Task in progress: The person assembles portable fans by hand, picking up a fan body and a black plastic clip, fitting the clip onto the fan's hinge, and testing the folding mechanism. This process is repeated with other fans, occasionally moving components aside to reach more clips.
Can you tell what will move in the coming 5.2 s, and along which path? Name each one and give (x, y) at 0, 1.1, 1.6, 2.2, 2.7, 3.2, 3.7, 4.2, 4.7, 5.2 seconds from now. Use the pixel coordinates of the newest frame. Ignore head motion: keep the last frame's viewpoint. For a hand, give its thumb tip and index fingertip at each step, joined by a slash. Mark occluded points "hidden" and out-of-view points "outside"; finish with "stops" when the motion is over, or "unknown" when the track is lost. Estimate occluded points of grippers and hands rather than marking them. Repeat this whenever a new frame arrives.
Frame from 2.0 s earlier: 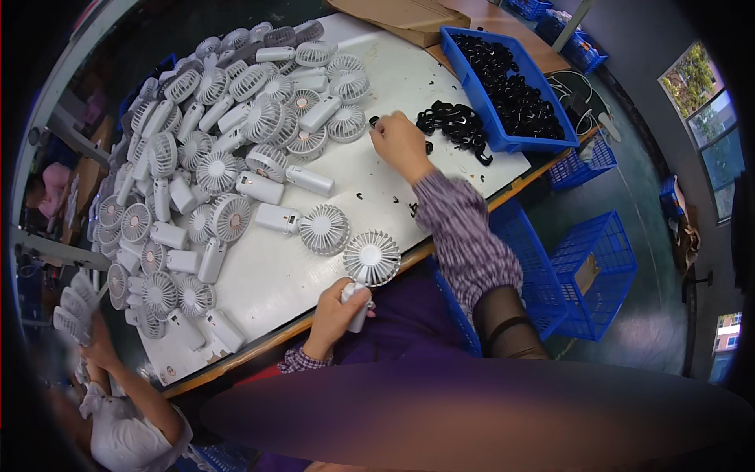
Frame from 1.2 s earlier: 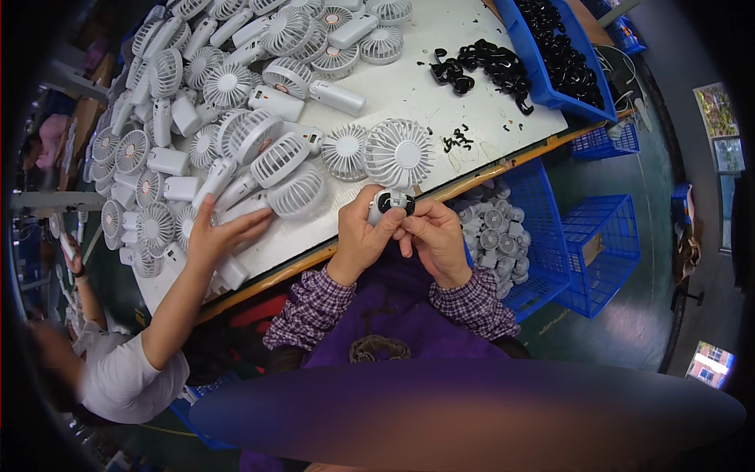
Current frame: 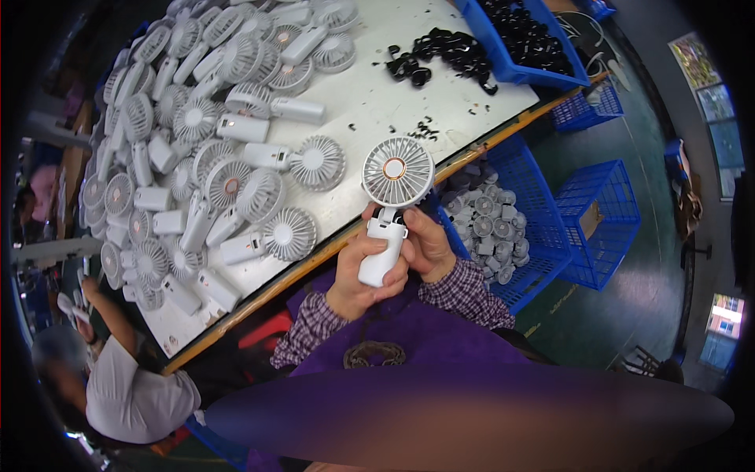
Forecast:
white handheld fan: (247, 208) (247, 208) (247, 208) (247, 208) (246, 197) (240, 205) (384, 209) (384, 238) (327, 211) (347, 179)
black plastic clip: hidden hidden hidden hidden hidden hidden hidden hidden (389, 147) (379, 207)
pile of black clips: (444, 55) (444, 55) (424, 66) (405, 97) (411, 91) stops
left hand: (377, 235)/(412, 249) (303, 224)/(304, 231) (299, 223)/(300, 230) (296, 226)/(296, 231) (234, 227)/(222, 213) (230, 239)/(233, 227) (358, 221)/(402, 239) (386, 260)/(382, 257) (311, 240)/(333, 233) (362, 223)/(352, 205)
right hand: (411, 213)/(379, 199) (465, 87)/(473, 71) (395, 60)/(406, 48) (448, 75)/(461, 64) (465, 86)/(468, 75) (421, 160)/(415, 150) (401, 174)/(385, 139) (389, 232)/(394, 198) (401, 156)/(395, 146) (403, 200)/(389, 199)

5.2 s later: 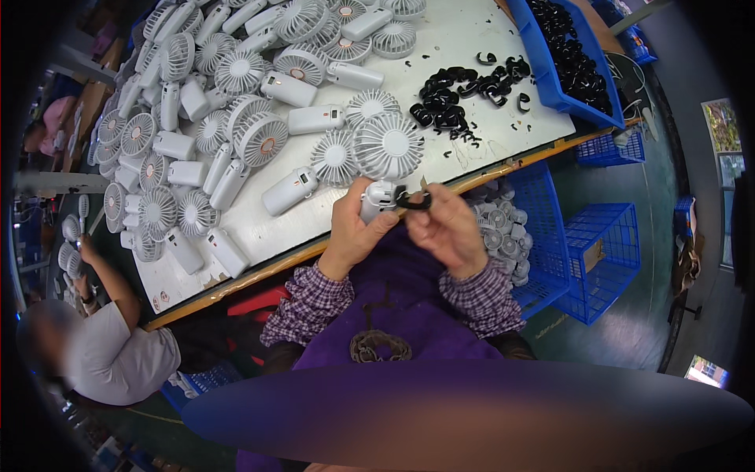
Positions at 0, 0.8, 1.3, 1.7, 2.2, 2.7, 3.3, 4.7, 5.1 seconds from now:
white handheld fan: (383, 168) (406, 195) (417, 198) (430, 210) (498, 240) hidden hidden hidden hidden
white handheld fan: (317, 171) (317, 171) (317, 171) (317, 171) (321, 173) (423, 233) (354, 211) (394, 181) (448, 196)
black plastic clip: (412, 201) (390, 224) (410, 207) hidden hidden hidden hidden hidden hidden
black plastic clip: hidden hidden hidden (410, 136) (410, 136) (410, 136) (410, 135) (389, 201) (446, 222)
left hand: (393, 213)/(383, 194) (397, 216)/(397, 224) (402, 218)/(428, 240) (419, 232)/(442, 243) (306, 205)/(288, 173) (407, 257)/(395, 223) (351, 222)/(356, 228) (320, 180)/(321, 176) (256, 163)/(306, 153)
right hand: (437, 198)/(423, 194) (440, 210)/(434, 186) (437, 177)/(432, 152) (447, 218)/(420, 198) (508, 230)/(502, 230) (440, 228)/(446, 188) (403, 144)/(413, 139) (433, 205)/(427, 209) (452, 177)/(442, 154)

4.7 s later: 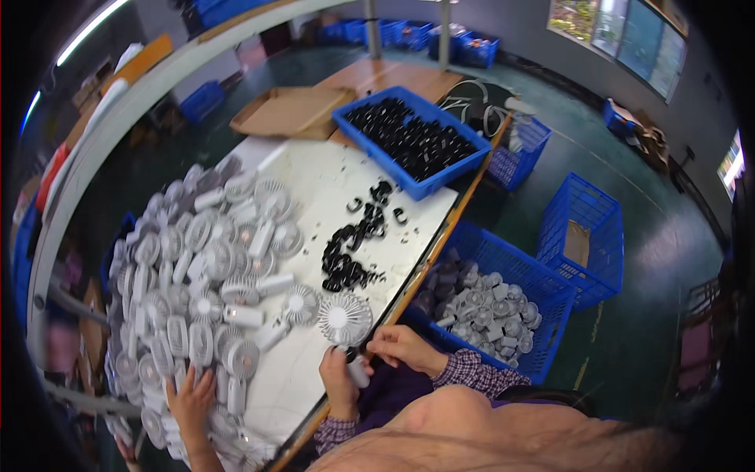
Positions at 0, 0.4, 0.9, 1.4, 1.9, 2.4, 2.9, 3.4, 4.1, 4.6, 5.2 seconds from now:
white handheld fan: (349, 336) (371, 333) (353, 360) (482, 313) hidden hidden hidden hidden hidden hidden hidden
white handheld fan: (290, 316) (290, 316) (290, 316) (290, 316) (295, 321) (355, 356) (341, 347) (320, 326) (348, 340) (346, 339) (467, 291)
black plastic clip: (350, 353) (371, 354) hidden hidden hidden hidden hidden hidden hidden hidden hidden
black plastic clip: (400, 216) (400, 216) (400, 216) (400, 216) (400, 216) (400, 216) (405, 208) (347, 347) (344, 352) (352, 349) hidden
left hand: (296, 361)/(297, 357) (234, 369)/(263, 352) (352, 380)/(381, 382) (318, 358)/(318, 353) (302, 341)/(285, 330) (369, 372)/(354, 366) (343, 364)/(348, 360) (341, 352)/(335, 345) (329, 343)/(358, 358) (345, 368)/(376, 370) (312, 381)/(315, 379)
right hand: (378, 340)/(378, 344) (368, 318)/(359, 303) (368, 357)/(342, 358) (486, 298)/(480, 300) (455, 294)/(450, 293) (348, 349)/(343, 326) (401, 209)/(408, 207) (361, 350)/(359, 349) (351, 330)/(342, 298) (358, 342)/(339, 329) (472, 287)/(461, 290)

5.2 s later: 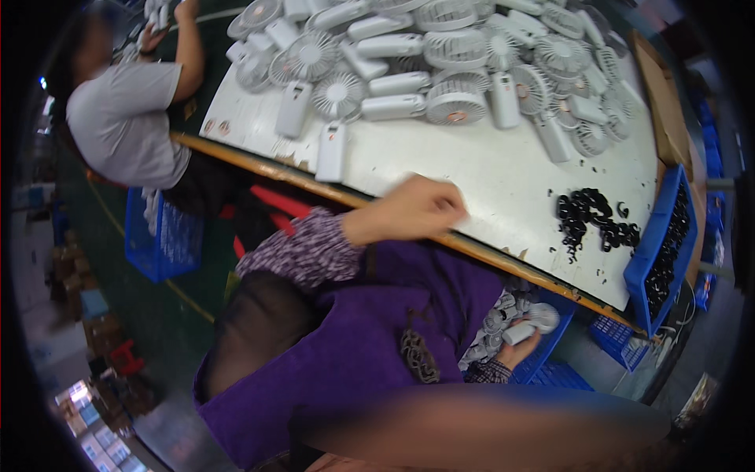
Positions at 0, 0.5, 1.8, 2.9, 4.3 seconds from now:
white handheld fan: (429, 105) (443, 113) (487, 250) (525, 221) (556, 335)
left hand: (464, 219)/(463, 219) (410, 129)/(412, 107) (479, 243)/(466, 255) (511, 244)/(501, 233) (474, 272)/(473, 274)
right hand: (537, 330)/(532, 318) (525, 315)/(520, 310) (548, 236)/(555, 230) (505, 261)/(504, 259) (554, 341)/(551, 321)

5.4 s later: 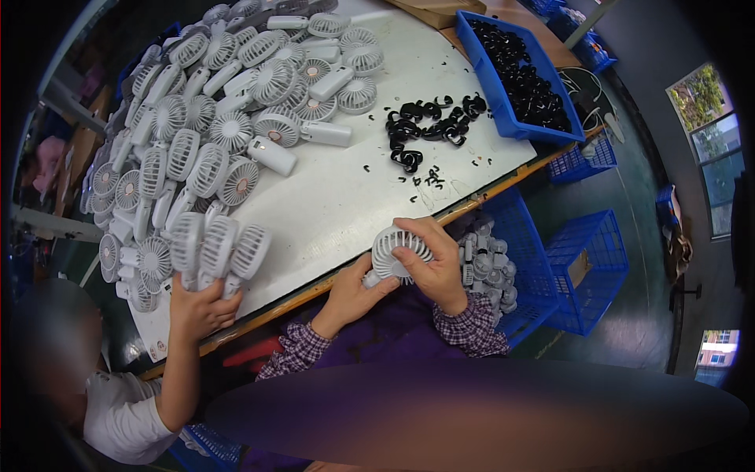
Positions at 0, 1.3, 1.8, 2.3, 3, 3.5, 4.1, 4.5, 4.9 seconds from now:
white handheld fan: (393, 260) (349, 212) (366, 207) (370, 217) (379, 226) (469, 240) hidden hidden hidden
white handheld fan: hidden (284, 250) (284, 250) (284, 250) (284, 250) (284, 250) (299, 237) (385, 254) (375, 256)
black plastic clip: hidden (426, 156) (368, 235) (361, 245) (381, 236) hidden hidden hidden hidden
left hand: (398, 286)/(387, 261) (355, 234)/(357, 226) (372, 240)/(361, 231) (368, 241)/(364, 246) (368, 258)/(395, 269) (374, 288)/(371, 275) (307, 262)/(284, 247) (387, 278)/(372, 258) (369, 264)/(367, 278)
right hand: (397, 249)/(401, 223) (437, 164)/(430, 162) (383, 249)/(381, 245) (405, 236)/(400, 236) (404, 215)/(383, 196) (485, 244)/(468, 227) (484, 235)/(476, 232) (381, 246)/(388, 214) (380, 224)/(379, 212)

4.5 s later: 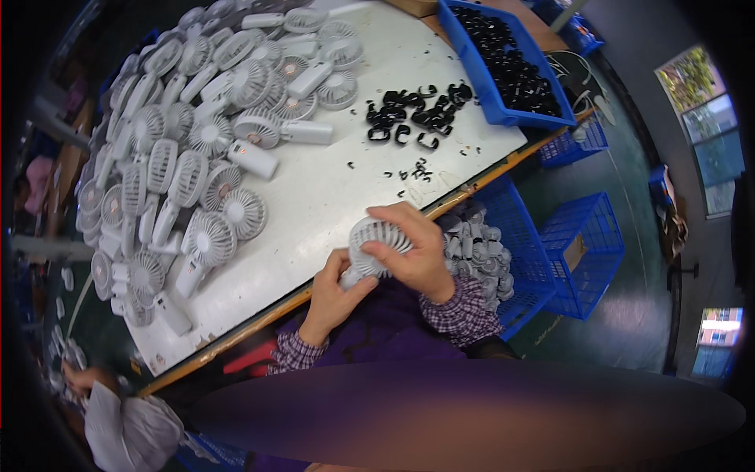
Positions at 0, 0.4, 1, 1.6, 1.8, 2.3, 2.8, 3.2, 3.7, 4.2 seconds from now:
white handheld fan: (373, 254) (363, 256) (339, 206) (346, 216) (351, 217) (361, 226) (370, 221) (360, 237) (415, 253) (482, 234)
black plastic clip: (427, 142) (427, 142) (397, 189) (347, 240) (350, 244) (350, 255) (362, 232) hidden hidden hidden
left hand: (377, 278)/(361, 257) (358, 263)/(358, 278) (332, 231)/(343, 222) (355, 243)/(345, 239) (361, 248)/(348, 244) (358, 254)/(355, 252) (350, 245)/(383, 258) (352, 265)/(384, 278) (383, 283)/(390, 278) (210, 266)/(184, 250)
right hand: (369, 246)/(374, 212) (367, 222)/(366, 209) (406, 197)/(408, 195) (368, 246)/(369, 256) (372, 244)/(372, 263) (396, 255)/(395, 276) (374, 190)/(371, 172) (381, 237)/(349, 228) (441, 253)/(416, 222) (487, 237)/(481, 236)

